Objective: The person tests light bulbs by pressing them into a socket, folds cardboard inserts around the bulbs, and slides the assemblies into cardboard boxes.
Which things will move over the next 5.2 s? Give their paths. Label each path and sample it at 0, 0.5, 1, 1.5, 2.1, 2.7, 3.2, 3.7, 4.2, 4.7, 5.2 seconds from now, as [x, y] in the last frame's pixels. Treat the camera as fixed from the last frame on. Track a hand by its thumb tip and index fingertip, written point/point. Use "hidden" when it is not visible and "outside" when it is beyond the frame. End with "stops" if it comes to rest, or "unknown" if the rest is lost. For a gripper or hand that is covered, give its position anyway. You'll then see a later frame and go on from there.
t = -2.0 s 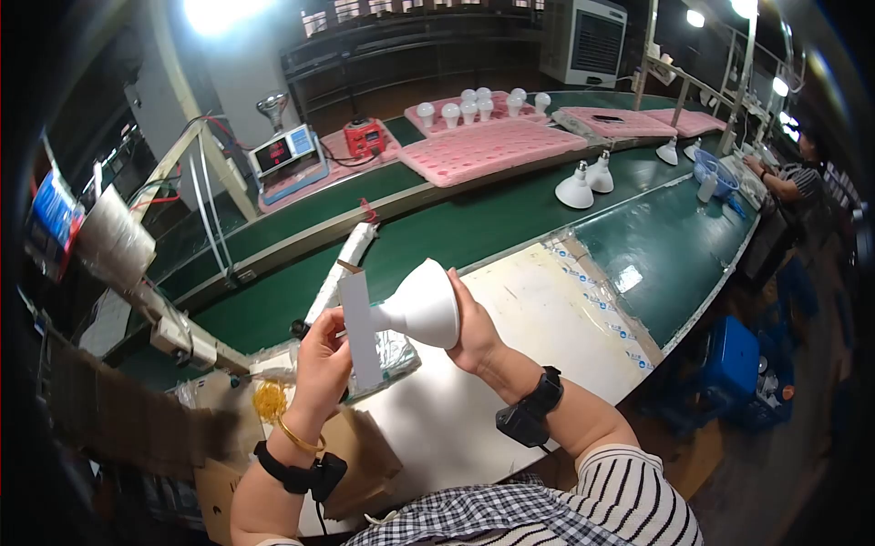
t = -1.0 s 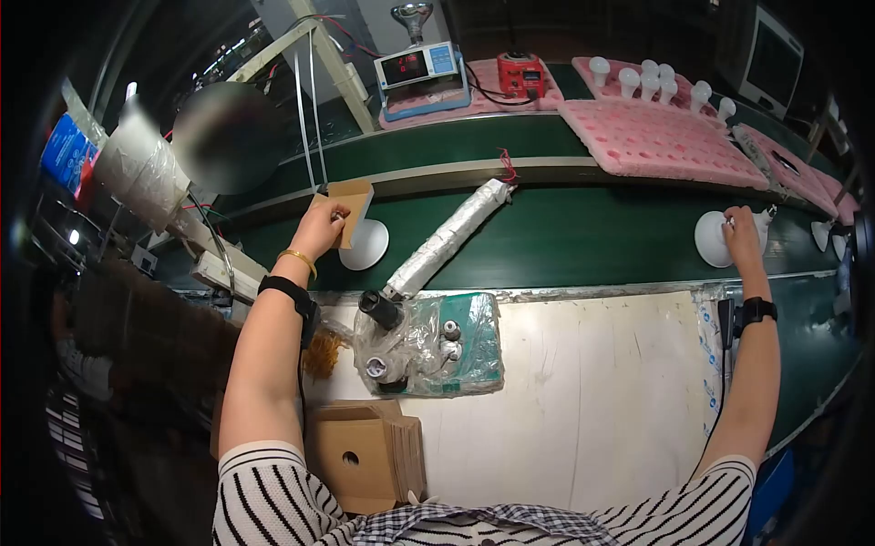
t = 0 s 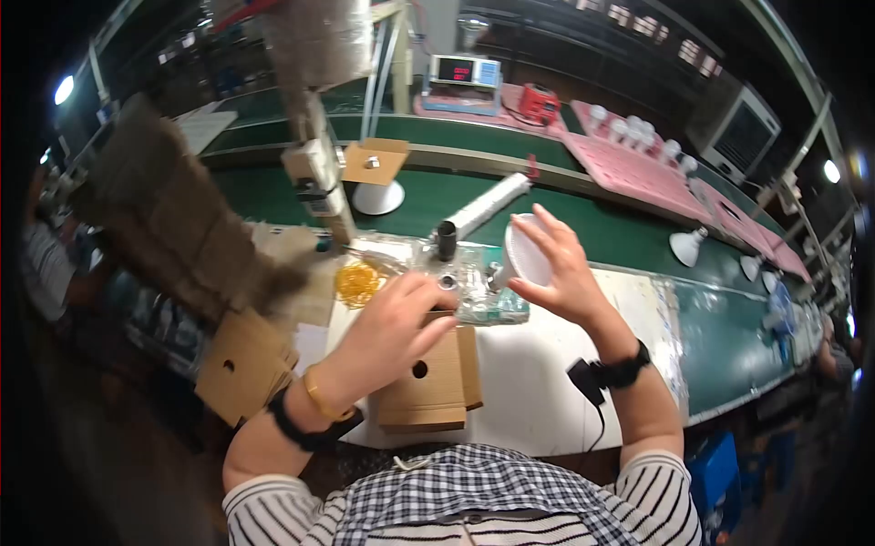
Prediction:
white reflector bulb: [524, 254] [504, 250] [512, 244] [561, 250] [522, 190] [451, 188] [389, 188] stops
white reflector bulb: [686, 246] [686, 246] [686, 246] [686, 246] [686, 246] [623, 237] [512, 245] [531, 246] [509, 249] stops
cardboard insert with hole: [420, 374] [420, 374] [420, 363] [412, 254] [470, 163] [432, 148] [372, 153] stops
cardboard insert with hole: hidden hidden hidden [418, 361] [418, 361] [418, 361] [418, 361] [418, 361] [375, 384] [418, 365] [421, 360]
left hand: [450, 326]/[448, 303] [429, 424]/[419, 400] [429, 411]/[424, 403] [404, 267]/[409, 262] [487, 171]/[490, 164] [464, 164]/[468, 163] [523, 290]/[536, 247] [498, 170]/[501, 160] [341, 395]/[320, 357] [396, 353]/[371, 297] [429, 431]/[425, 397]
right hand: [510, 289]/[517, 222] [494, 275]/[498, 241] [494, 273]/[498, 226] [566, 263]/[568, 209] [591, 215]/[598, 195] [647, 221]/[652, 214] [543, 303]/[551, 197] [509, 275]/[521, 208] [496, 272]/[503, 220] [488, 272]/[497, 223] [486, 271]/[496, 220]

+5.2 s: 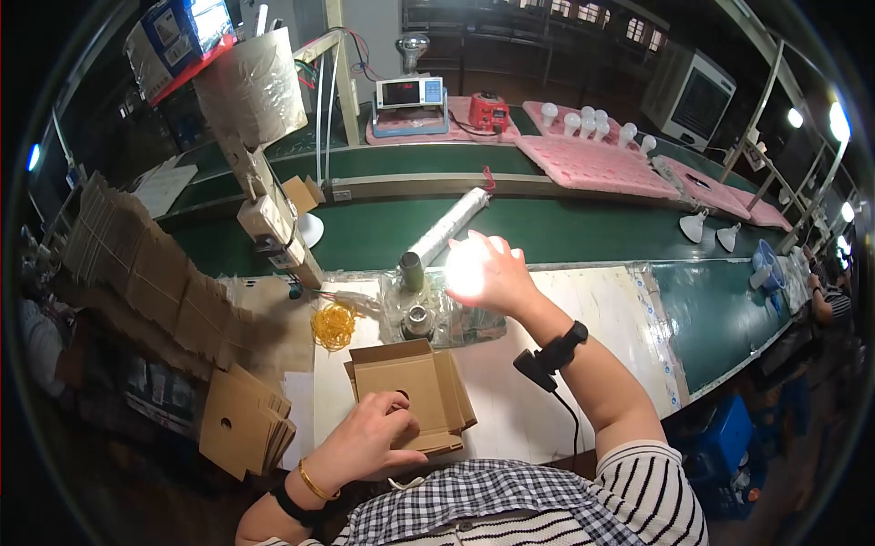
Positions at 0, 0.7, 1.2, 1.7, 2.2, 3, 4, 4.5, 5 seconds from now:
white reflector bulb: [466, 270] [473, 274] [469, 306] [407, 211] [362, 235] [323, 235] stops
cardboard insert with hole: [401, 394] [388, 391] [383, 324] [373, 189] [346, 203] [315, 202] stops
left hand: [421, 460]/[412, 429] [410, 436]/[394, 400] [381, 334]/[384, 304] [370, 197]/[361, 188] [363, 206]/[357, 195] [439, 447]/[415, 421] [426, 443]/[421, 418] unknown
right hand: [452, 295]/[454, 243] [457, 299]/[459, 245] [507, 313]/[490, 236] [528, 280]/[533, 263] [528, 310]/[531, 294] [531, 310]/[535, 295] [551, 304]/[551, 288] unknown

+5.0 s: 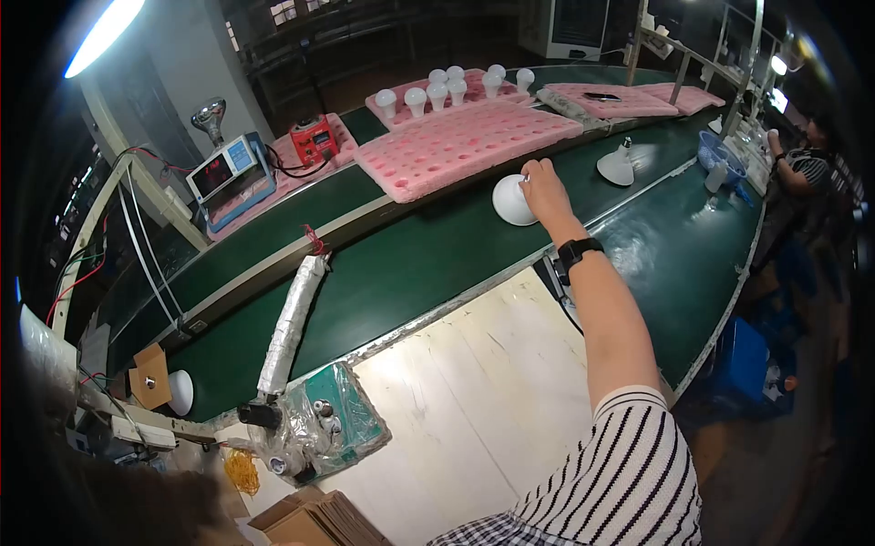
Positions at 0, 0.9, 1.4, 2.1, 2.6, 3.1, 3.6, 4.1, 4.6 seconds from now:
white reflector bulb: hidden outside [370, 496] [265, 449] [282, 425] [297, 402] [311, 423] [240, 333] [232, 363]
white reflector bulb: [617, 165] [617, 165] [617, 165] [617, 165] [617, 165] [617, 165] [617, 165] [617, 165] [532, 207]
cardboard insert with hole: [294, 526] [294, 526] [294, 526] [294, 526] [294, 526] [295, 539] [259, 442] [206, 315] [206, 335]

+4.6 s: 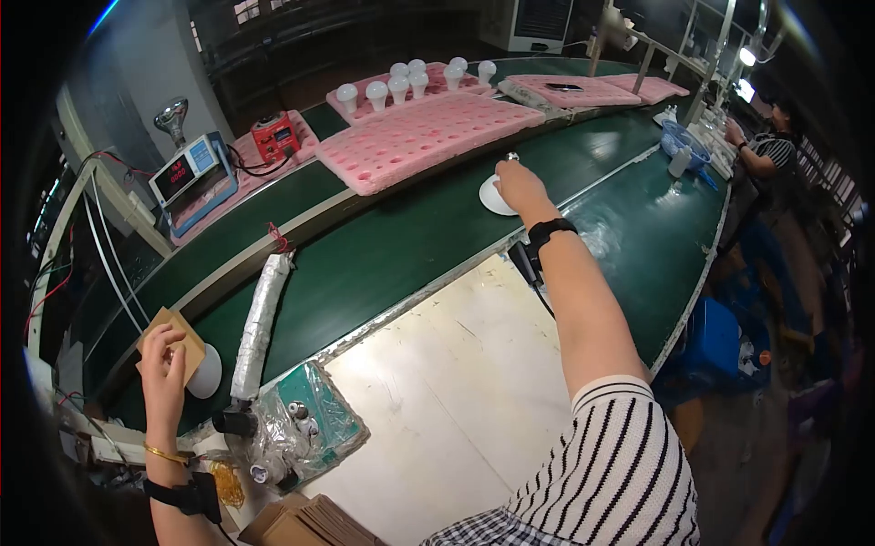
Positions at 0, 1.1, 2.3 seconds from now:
white reflector bulb: [204, 371] [180, 388] [180, 388]
white reflector bulb: [498, 192] [253, 392] [239, 451]
cardboard insert with hole: [175, 344] [150, 367] [150, 367]
left hand: [177, 352]/[179, 339] [289, 517]/[258, 454] outside
right hand: [497, 181]/[500, 168] [343, 381]/[312, 334] [270, 458]/[228, 409]

